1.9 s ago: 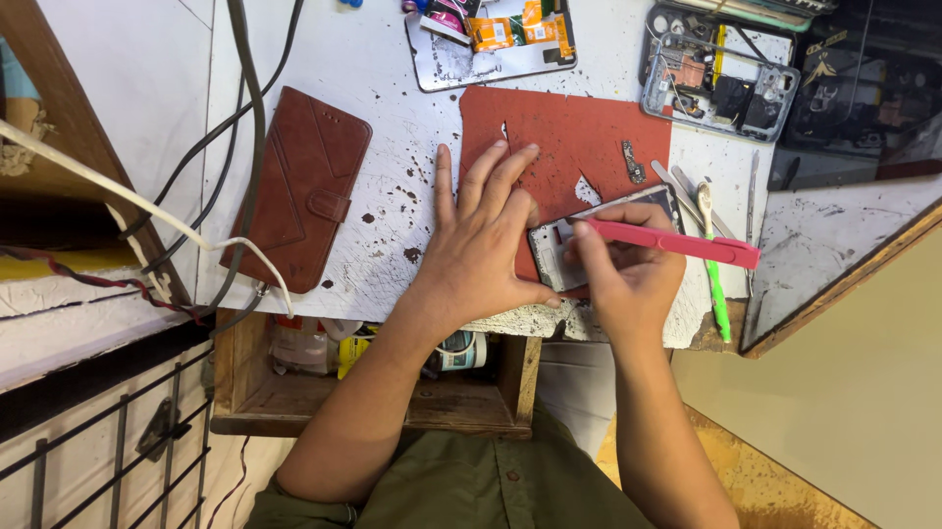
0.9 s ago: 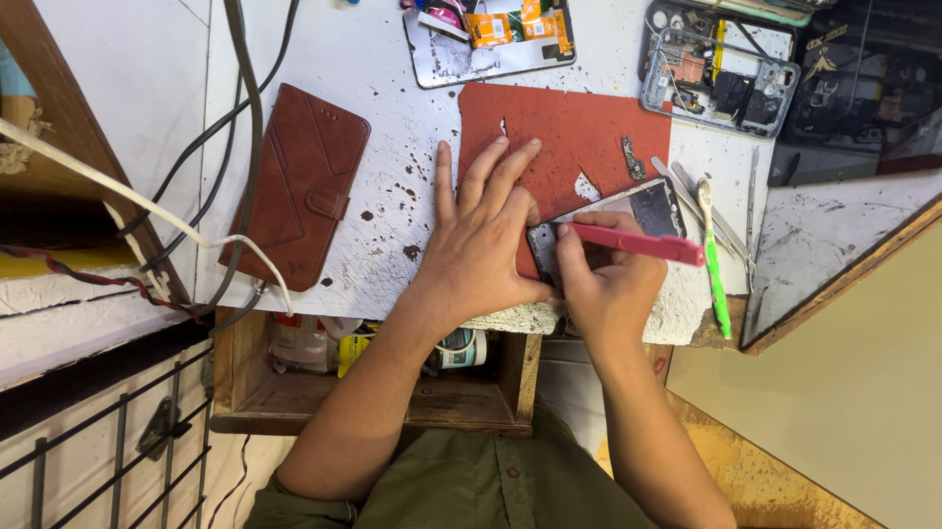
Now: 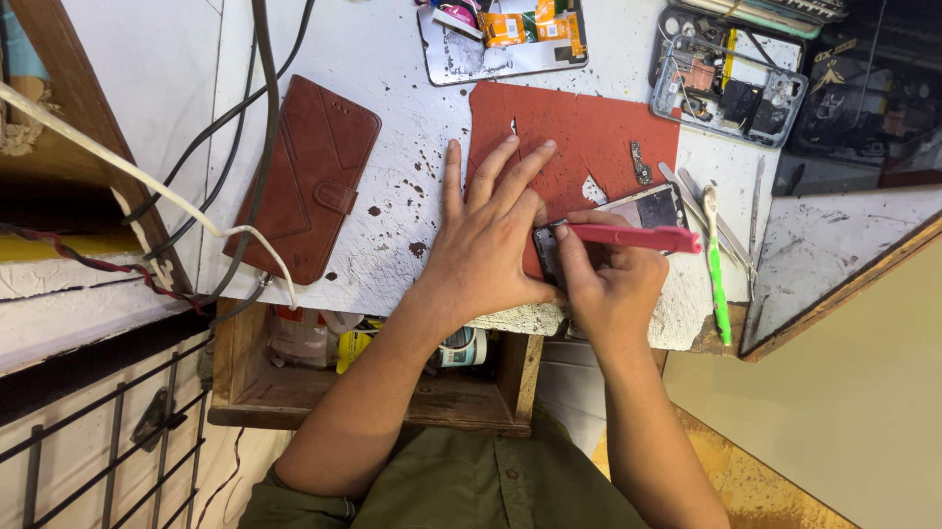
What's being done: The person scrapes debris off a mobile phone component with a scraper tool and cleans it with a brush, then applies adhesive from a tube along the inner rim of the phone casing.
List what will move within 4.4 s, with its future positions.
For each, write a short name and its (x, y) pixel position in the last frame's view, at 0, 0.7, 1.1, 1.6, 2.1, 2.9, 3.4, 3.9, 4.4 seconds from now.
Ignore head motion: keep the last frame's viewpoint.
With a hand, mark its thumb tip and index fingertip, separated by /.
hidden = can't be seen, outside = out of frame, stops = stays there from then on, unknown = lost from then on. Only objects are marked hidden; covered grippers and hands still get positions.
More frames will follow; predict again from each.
pink scraper knife: (630, 237) (635, 246) (626, 253) (651, 235) (671, 233) (730, 259) (698, 270) (688, 258) (662, 235)
left hand: (550, 294)/(529, 228) (550, 297)/(533, 229) (556, 303)/(533, 227) (561, 303)/(534, 228) (563, 303)/(535, 229) (598, 301)/(594, 201) (604, 279)/(602, 227) (551, 197)/(527, 209) (565, 249)/(548, 227)
right hand: (562, 229)/(572, 218) (578, 228)/(581, 221) (587, 226)/(591, 219) (592, 222)/(600, 215) (607, 218)/(613, 211) (675, 238)/(674, 221) (635, 264)/(635, 246) (621, 241)/(623, 227) (597, 227)/(596, 216)

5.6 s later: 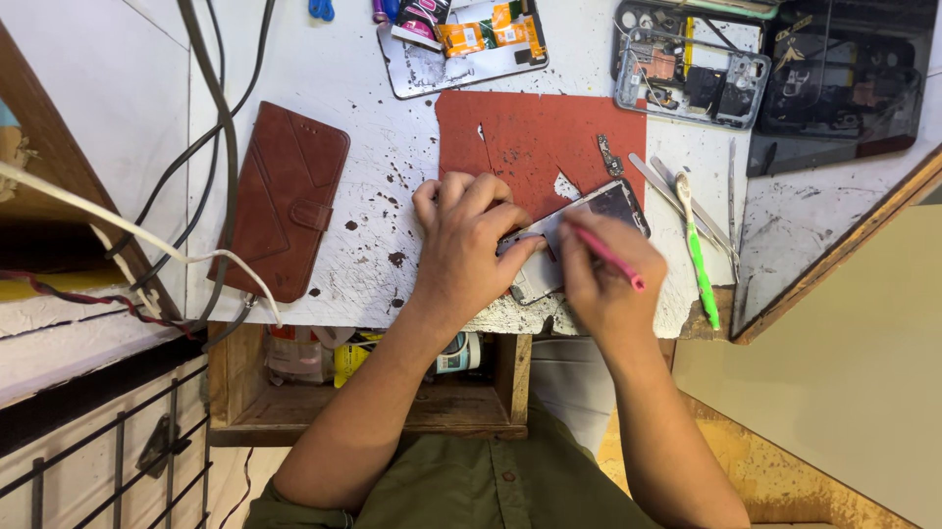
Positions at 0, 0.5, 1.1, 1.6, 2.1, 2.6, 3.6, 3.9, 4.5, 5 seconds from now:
pink scraper knife: (605, 254) (646, 224) (572, 271) (639, 227) (581, 263) (635, 232) (698, 184) (626, 226) (593, 247) (642, 216)
right hand: (571, 227)/(575, 219) (585, 213)/(588, 205) (548, 237)/(552, 229) (576, 217)/(579, 207) (557, 229)/(560, 218) (579, 215)/(582, 205) (634, 179)/(636, 172) (591, 209)/(594, 198) (564, 225)/(566, 216) (604, 193)/(607, 184)

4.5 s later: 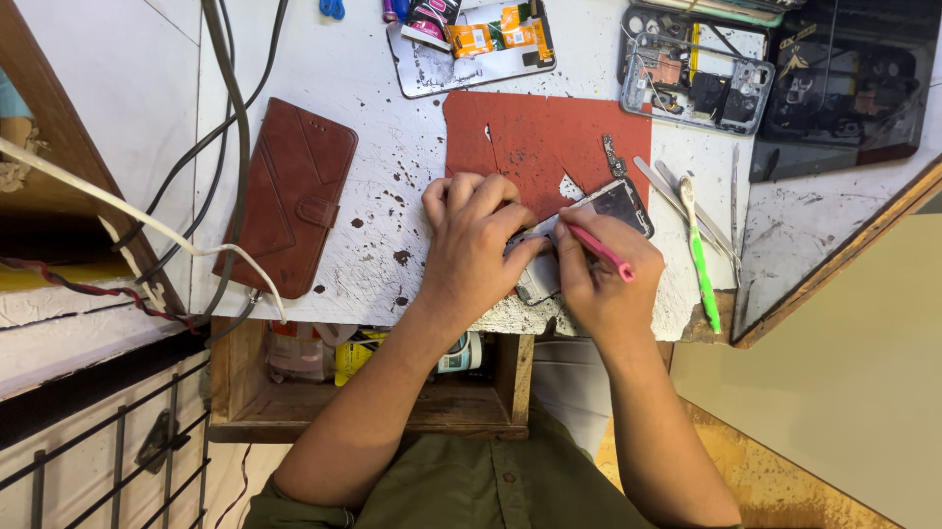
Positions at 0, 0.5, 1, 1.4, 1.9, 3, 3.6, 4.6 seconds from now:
pink scraper knife: (598, 248) (640, 225) (700, 203) (637, 241) (601, 258) (604, 242) (648, 224) (657, 215)
right hand: (569, 226)/(570, 218) (608, 196)/(612, 186) (628, 187)/(630, 176) (575, 217)/(579, 209) (556, 231)/(559, 220) (560, 225)/(562, 214) (580, 210)/(583, 201) (602, 196)/(605, 189)

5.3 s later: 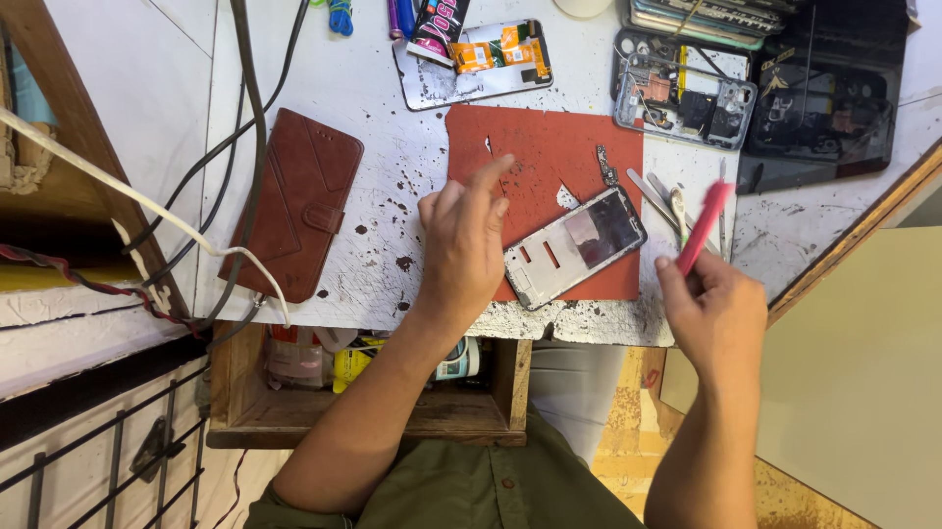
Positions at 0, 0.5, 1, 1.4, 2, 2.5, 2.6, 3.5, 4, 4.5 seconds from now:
pink scraper knife: (701, 231) (656, 264) stops
green and white toothbrush: (683, 228) (687, 256) (620, 276) (645, 246) (654, 240) (613, 259) (576, 280) (640, 240) (622, 242) (570, 292)
left hand: (505, 202)/(508, 161) (510, 201)/(505, 189) (507, 194)/(499, 172) (507, 195)/(498, 172) (521, 211)/(495, 235) (520, 205)/(499, 230) (521, 204)/(501, 226) (518, 198)/(497, 222) (516, 198)/(499, 219) (507, 197)/(507, 200)
right hand: (671, 256)/(678, 269) (684, 264)/(702, 257) (632, 277)/(633, 262) (635, 255)/(636, 242) (637, 256)/(637, 247) (627, 260)/(628, 252) (597, 284)/(594, 274) (635, 256)/(634, 246) (632, 251)/(635, 242) (582, 305)/(575, 291)

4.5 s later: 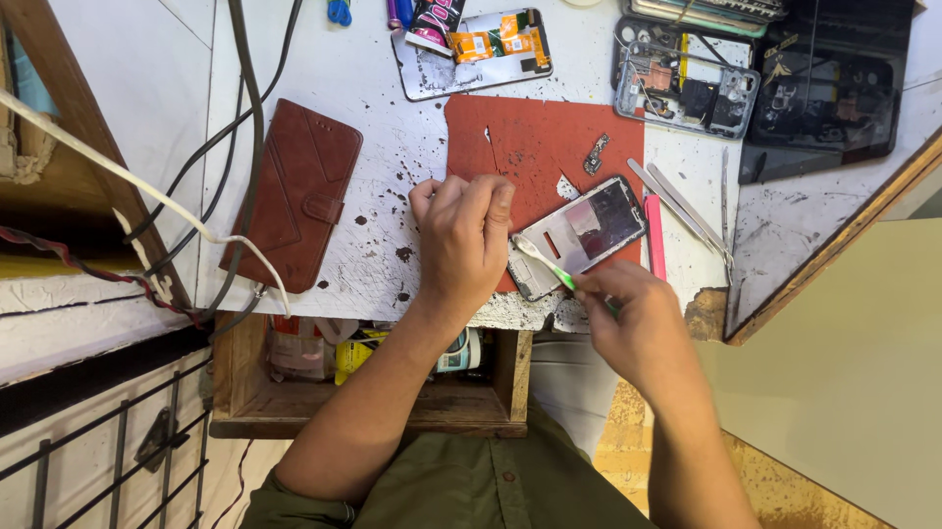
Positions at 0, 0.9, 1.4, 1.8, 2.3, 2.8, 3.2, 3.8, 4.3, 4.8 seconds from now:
green and white toothbrush: (573, 285) (545, 287) (635, 293) (662, 240) (659, 233) (681, 261) (680, 261) (684, 268) (677, 279) (636, 301)
left hand: (510, 189)/(509, 193) (511, 191)/(513, 187) (539, 210)/(539, 207) (538, 211)/(537, 210) (539, 212)/(535, 215) stops
right hand: (585, 298)/(578, 285) (554, 296)/(550, 286) (638, 312)/(632, 301) (650, 258)/(651, 243) (667, 245)/(669, 232) (681, 263)/(685, 251) (683, 261)/(684, 250) (689, 275)/(690, 265) (684, 292)/(685, 279) (663, 313)/(657, 301)

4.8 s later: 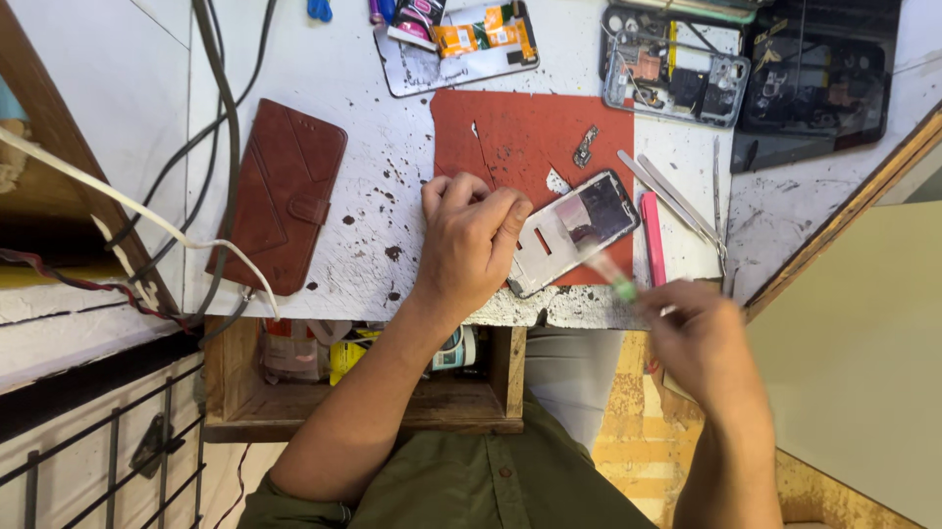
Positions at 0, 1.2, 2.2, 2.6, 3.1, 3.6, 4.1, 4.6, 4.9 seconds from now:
green and white toothbrush: (630, 294) (552, 310) (557, 277) (546, 283) (618, 236) (651, 223) (678, 257) (680, 274) (563, 314)
left hand: (528, 208)/(521, 215) (524, 205)/(516, 213) (501, 190)/(508, 195) (501, 188)/(508, 194) (502, 192)/(510, 197) (516, 200)/(513, 208) (529, 207)/(506, 232) stops
right hand: (656, 305)/(650, 294) (562, 323)/(557, 310) (576, 289)/(570, 274) (569, 290)/(560, 275) (617, 255)/(615, 243) (646, 234)/(649, 223) (683, 264)/(684, 250) (686, 287)/(687, 272) (584, 331)/(578, 316)

